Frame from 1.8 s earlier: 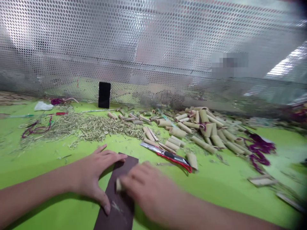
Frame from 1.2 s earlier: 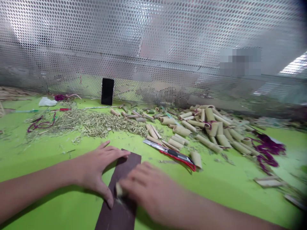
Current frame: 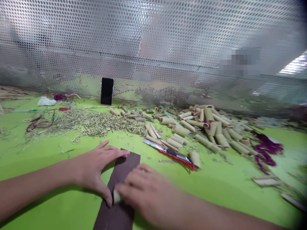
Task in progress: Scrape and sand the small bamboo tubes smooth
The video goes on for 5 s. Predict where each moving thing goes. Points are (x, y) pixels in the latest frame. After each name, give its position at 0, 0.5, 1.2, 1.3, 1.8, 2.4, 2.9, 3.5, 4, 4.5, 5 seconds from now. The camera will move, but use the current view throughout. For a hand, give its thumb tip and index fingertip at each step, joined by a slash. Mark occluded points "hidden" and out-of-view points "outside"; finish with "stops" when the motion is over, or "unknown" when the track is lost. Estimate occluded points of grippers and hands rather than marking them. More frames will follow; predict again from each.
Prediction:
short pale bamboo tube: (118, 196) (119, 187) (119, 186) (125, 167) (126, 163) (125, 169) (121, 185) (123, 170) (125, 164) (117, 197) (117, 195)
right hand: (127, 182)/(121, 179) (128, 181)/(121, 180) (124, 185)/(120, 179) (125, 182)/(122, 178) (126, 180)/(125, 177) (131, 170)/(127, 165) (128, 180)/(124, 176) (127, 179)/(124, 174) (132, 167)/(127, 162) (125, 185)/(121, 181) (126, 183)/(122, 179)

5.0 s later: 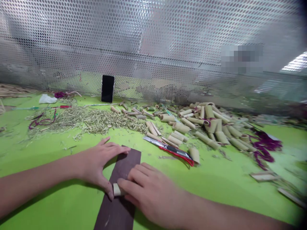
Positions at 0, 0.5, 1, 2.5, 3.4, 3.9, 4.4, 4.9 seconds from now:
short pale bamboo tube: (118, 189) (119, 187) (127, 160) (117, 191) (124, 164) (120, 176) (123, 169) (123, 175)
right hand: (128, 178)/(124, 175) (124, 191)/(121, 188) (132, 177)/(124, 174) (127, 179)/(121, 174) (130, 169)/(122, 163) (123, 178)/(121, 171) (126, 175)/(126, 173) (128, 181)/(125, 177)

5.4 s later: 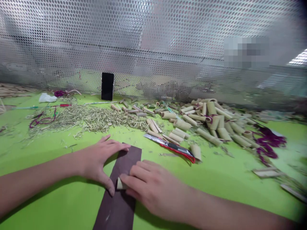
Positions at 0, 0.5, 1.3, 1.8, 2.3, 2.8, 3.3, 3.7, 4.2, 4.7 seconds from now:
short pale bamboo tube: (121, 184) (122, 171) (128, 158) (123, 176) (129, 153) (124, 177) (123, 187) (140, 147) (144, 148) (154, 158)
right hand: (127, 175)/(125, 172) (129, 170)/(125, 166) (133, 160)/(129, 157) (127, 173)/(125, 169) (132, 158)/(129, 153) (129, 169)/(128, 168) (127, 180)/(123, 177) (138, 140)/(132, 139) (138, 138)/(143, 154) (142, 137)/(147, 160)

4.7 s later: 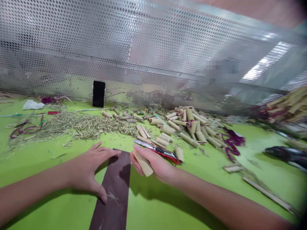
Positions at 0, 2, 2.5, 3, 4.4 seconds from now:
dark brown sandpaper strip: (113, 196) (68, 161) hidden hidden (46, 188)
short pale bamboo tube: (143, 163) (152, 133) stops
short greenish bamboo tube: hidden hidden (136, 108) (131, 119) (119, 149)
left hand: (109, 204)/(120, 153) (112, 182)/(99, 184) unknown
right hand: (132, 143)/(136, 165) (130, 113)/(130, 111) (136, 111)/(136, 108) (129, 123)/(131, 119) (116, 155)/(114, 145)

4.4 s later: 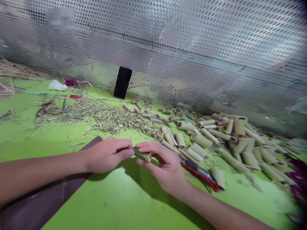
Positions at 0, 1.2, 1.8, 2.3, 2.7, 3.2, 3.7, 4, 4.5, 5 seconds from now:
short greenish bamboo tube: (142, 155) (145, 148) (139, 159) (138, 159) (137, 156) (139, 160) (137, 161) (138, 159) (138, 155) (139, 156)
left hand: (135, 151)/(125, 160) (120, 132)/(112, 139) (135, 172)/(127, 157) (134, 167)/(125, 162) (130, 158)/(125, 160) (122, 140)/(119, 144) (127, 154)/(122, 157) (122, 137)/(122, 135) (136, 166)/(124, 158) (131, 158)/(124, 161)
right hand: (138, 161)/(138, 150) (140, 150)/(137, 146) (133, 165)/(130, 162) (135, 163)/(130, 158) (135, 158)/(130, 152) (136, 160)/(133, 157) (130, 163)/(130, 161) (133, 161)/(132, 158) (134, 157)/(132, 155) (132, 157)/(134, 157)

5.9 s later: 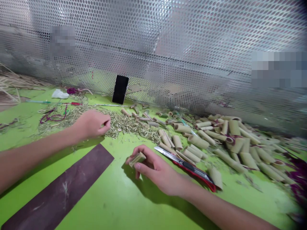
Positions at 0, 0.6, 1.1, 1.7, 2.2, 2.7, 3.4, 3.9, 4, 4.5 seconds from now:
short greenish bamboo tube: (137, 160) (137, 163) (134, 162) (136, 162) (144, 150) (137, 156) (136, 158) (136, 162) (138, 162) (138, 155)
left hand: (110, 124)/(103, 130) (137, 159)/(119, 161) (133, 155)/(124, 166) (125, 159)/(120, 164) (112, 133)/(109, 135) (135, 166)/(124, 161) (128, 159)/(122, 163) (116, 133)/(112, 138) (112, 127)/(108, 132) (129, 159)/(121, 150)
right hand: (130, 162)/(131, 160) (129, 166)/(131, 163) (130, 163)/(133, 162) (132, 163)/(130, 159) (137, 153)/(136, 148) (132, 156)/(132, 163) (129, 157)/(130, 161) (132, 161)/(131, 165) (134, 162)/(132, 164) (136, 153)/(133, 155)

